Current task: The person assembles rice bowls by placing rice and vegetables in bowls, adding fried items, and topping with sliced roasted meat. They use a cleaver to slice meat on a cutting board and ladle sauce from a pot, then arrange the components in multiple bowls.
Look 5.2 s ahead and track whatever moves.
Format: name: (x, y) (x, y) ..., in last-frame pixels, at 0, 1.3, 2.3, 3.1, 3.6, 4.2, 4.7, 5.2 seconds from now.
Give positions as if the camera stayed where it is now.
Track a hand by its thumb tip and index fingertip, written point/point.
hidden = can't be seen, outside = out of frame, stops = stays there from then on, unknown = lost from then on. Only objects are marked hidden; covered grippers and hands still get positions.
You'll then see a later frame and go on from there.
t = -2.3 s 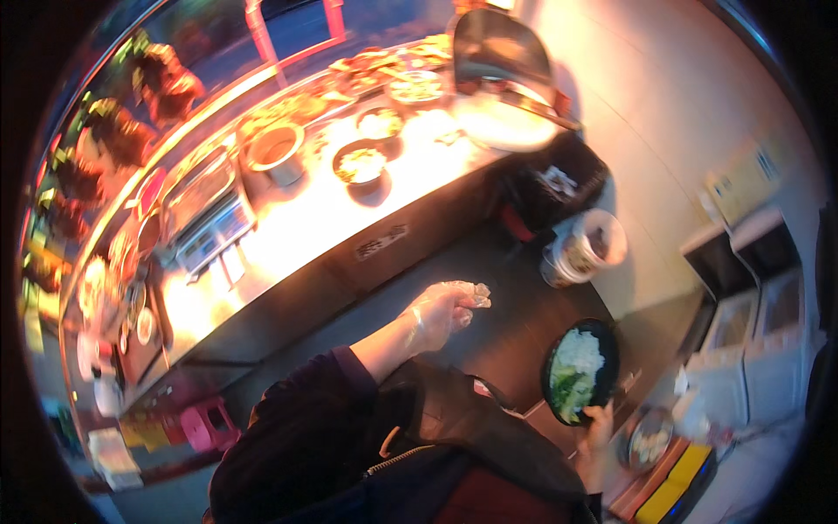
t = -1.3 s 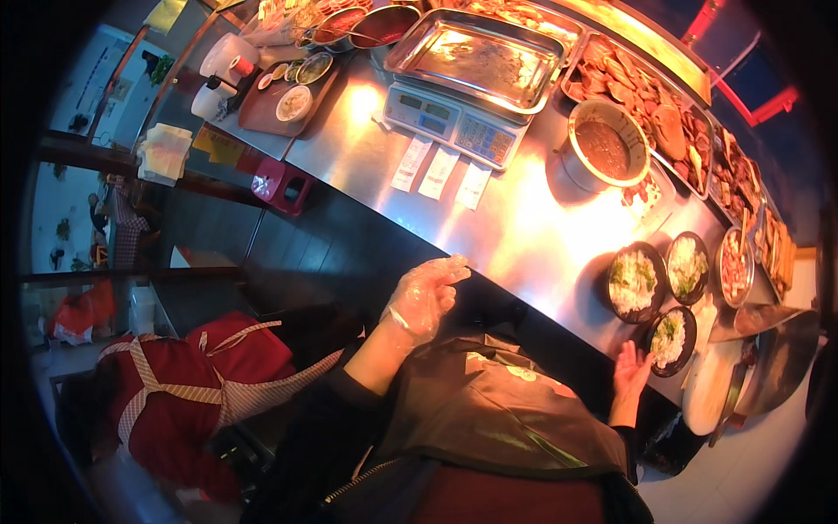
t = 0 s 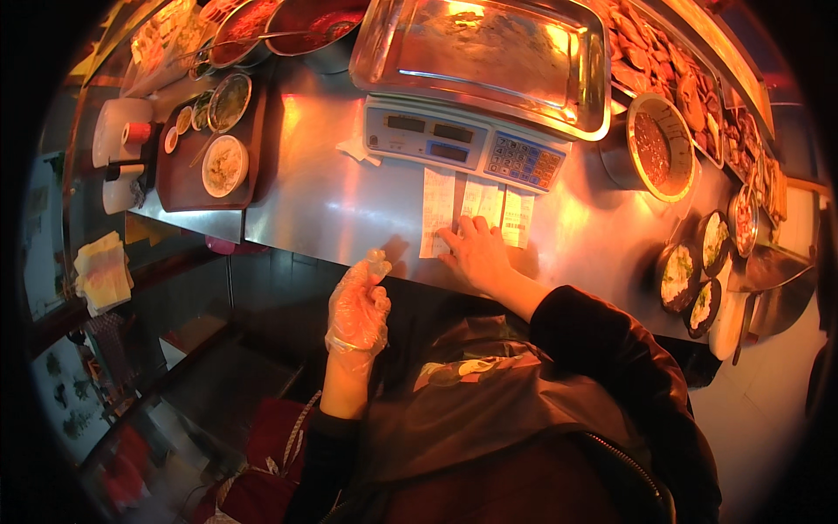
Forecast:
left hand: (362, 269)/(371, 258) (388, 244)/(403, 237) (411, 247)/(423, 238) (564, 335)/(569, 325) (660, 369)/(662, 356) (729, 271)/(727, 271) (741, 380)/(737, 384) (676, 475)/(673, 473)
right hand: (443, 257)/(445, 234) (508, 268)/(514, 244) (503, 275)/(509, 255) (614, 366)/(616, 355) (667, 387)/(668, 378) (717, 328)/(709, 324) (654, 422)/(646, 417) (603, 479)/(597, 474)

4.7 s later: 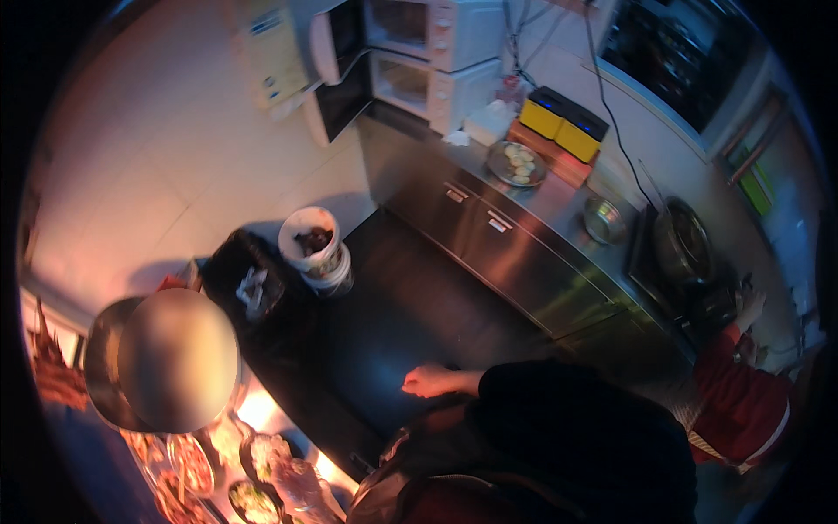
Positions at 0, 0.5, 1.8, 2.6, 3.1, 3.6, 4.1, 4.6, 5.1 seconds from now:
left hand: (271, 464)/(272, 448) (382, 294)/(384, 290) (400, 478)/(396, 470) outside outside (351, 460)/(344, 445) (540, 354)/(534, 343) (596, 286)/(594, 278) (512, 513)/(509, 504)
right hand: (401, 390)/(409, 391) (487, 278)/(488, 283) (472, 371)/(473, 369) (410, 382)/(409, 382) (267, 321)/(270, 314) (576, 229)/(562, 217) (761, 206)/(756, 203) (734, 262)/(730, 263) (582, 397)/(572, 392)

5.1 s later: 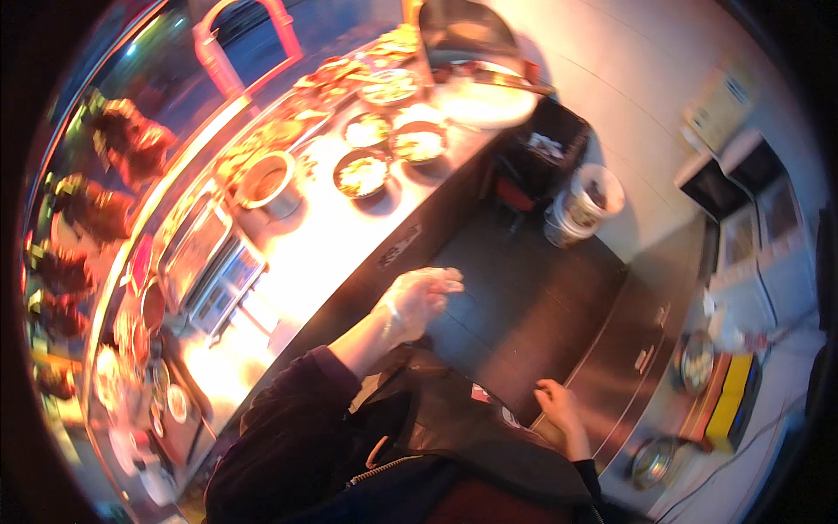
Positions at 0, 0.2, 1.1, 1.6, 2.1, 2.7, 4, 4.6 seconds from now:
black bowl of rice and greens: (361, 174) (361, 174) (378, 186) (321, 238) (285, 244) stops
rectangular steel tray: (194, 245) (194, 245) (194, 245) (194, 245) (208, 244) (208, 251) (214, 238) (210, 226)
left hand: (447, 279)/(455, 279) (355, 273)/(363, 271) (242, 312)/(247, 310) (207, 303)/(215, 298) (171, 217)/(172, 218) (181, 215)/(180, 216) (193, 198)/(193, 201) (252, 210)/(267, 193)
right hand: (537, 394)/(540, 385) (472, 357)/(472, 349) (380, 196)/(384, 203) (327, 242)/(330, 244) (271, 240)/(270, 249) (229, 258)/(239, 250) (238, 246)/(246, 239) (230, 248)/(235, 243)

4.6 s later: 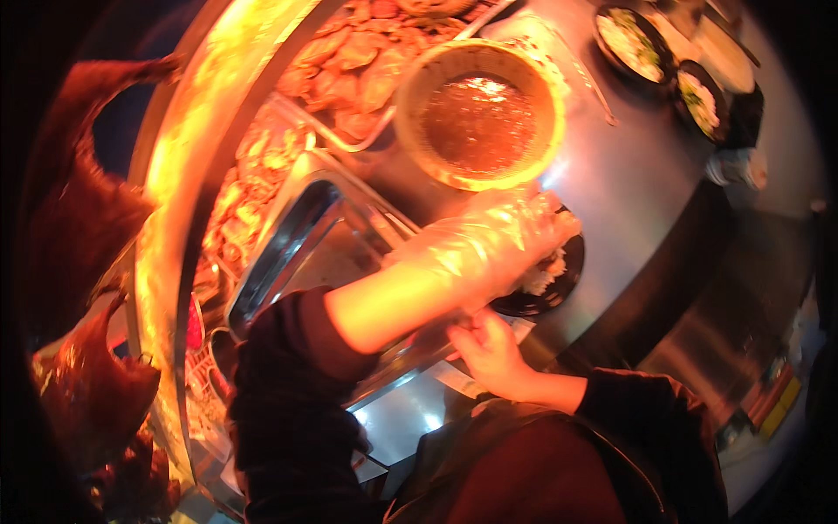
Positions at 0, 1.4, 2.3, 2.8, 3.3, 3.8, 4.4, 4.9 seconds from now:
black bowl of rice and greens: (543, 269) (543, 269) (543, 269) (543, 269) (532, 265) (555, 277) (735, 321) (786, 346)
rectangular steel tray: (334, 269) (321, 308) stops
left hand: (538, 265)/(585, 222) (229, 225)/(236, 210) (581, 267)/(591, 235) (562, 265)/(573, 234) (546, 254)/(540, 236) (556, 285)/(571, 260) (740, 365)/(760, 335) (790, 370)/(795, 359)
right hand: (447, 333)/(442, 305) (447, 331)/(441, 298) (629, 278)/(620, 274) (606, 277)/(596, 274) (575, 281)/(569, 256) (590, 312)/(575, 277) (733, 369)/(739, 332) (774, 379)/(779, 360)

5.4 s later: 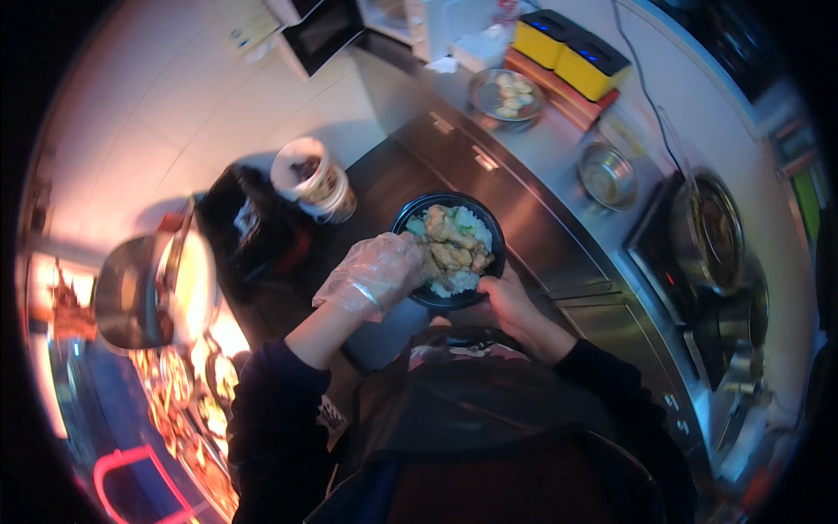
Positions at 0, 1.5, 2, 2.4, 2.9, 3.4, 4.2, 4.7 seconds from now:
black bowl of rice and greens: (449, 249) (393, 478) (392, 515) (393, 514) (395, 507) (396, 506) (393, 516) (396, 514)
left hand: (417, 271)/(412, 262) outside outside outside outside stops
right hand: (474, 284)/(469, 255) (424, 483)/(420, 478) (416, 522)/(409, 514) (418, 521)/(406, 510) (421, 513)/(410, 502) (420, 513)/(410, 502) (416, 523)/(409, 515) (418, 522)/(406, 511)

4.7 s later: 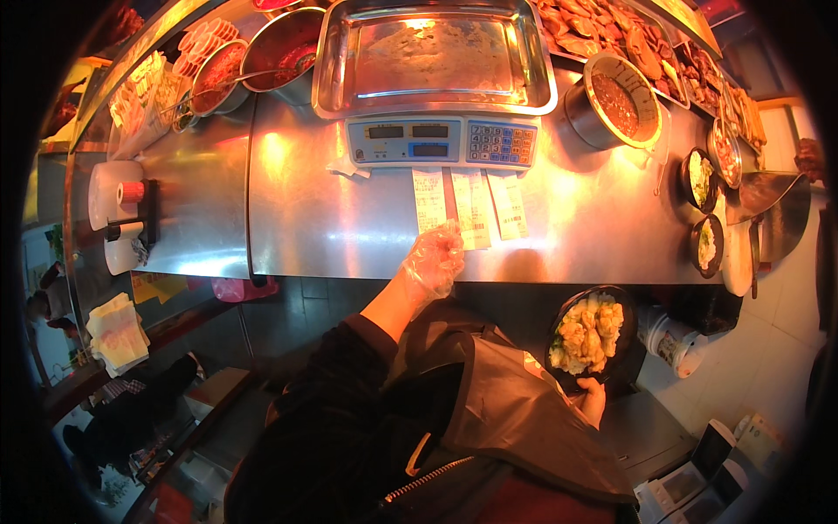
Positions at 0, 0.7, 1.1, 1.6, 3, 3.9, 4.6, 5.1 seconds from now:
black bowl of rice and greens: (589, 335) (586, 335) (585, 335) (622, 358) outside outside outside outside
left hand: (449, 233)/(454, 228) (447, 239)/(449, 244) (448, 243)/(453, 251) (579, 257)/(585, 282) outside outside outside outside
right hand: (581, 380)/(585, 354) (577, 382)/(580, 355) (576, 382)/(579, 355) (602, 399)/(610, 375) outside outside outside outside

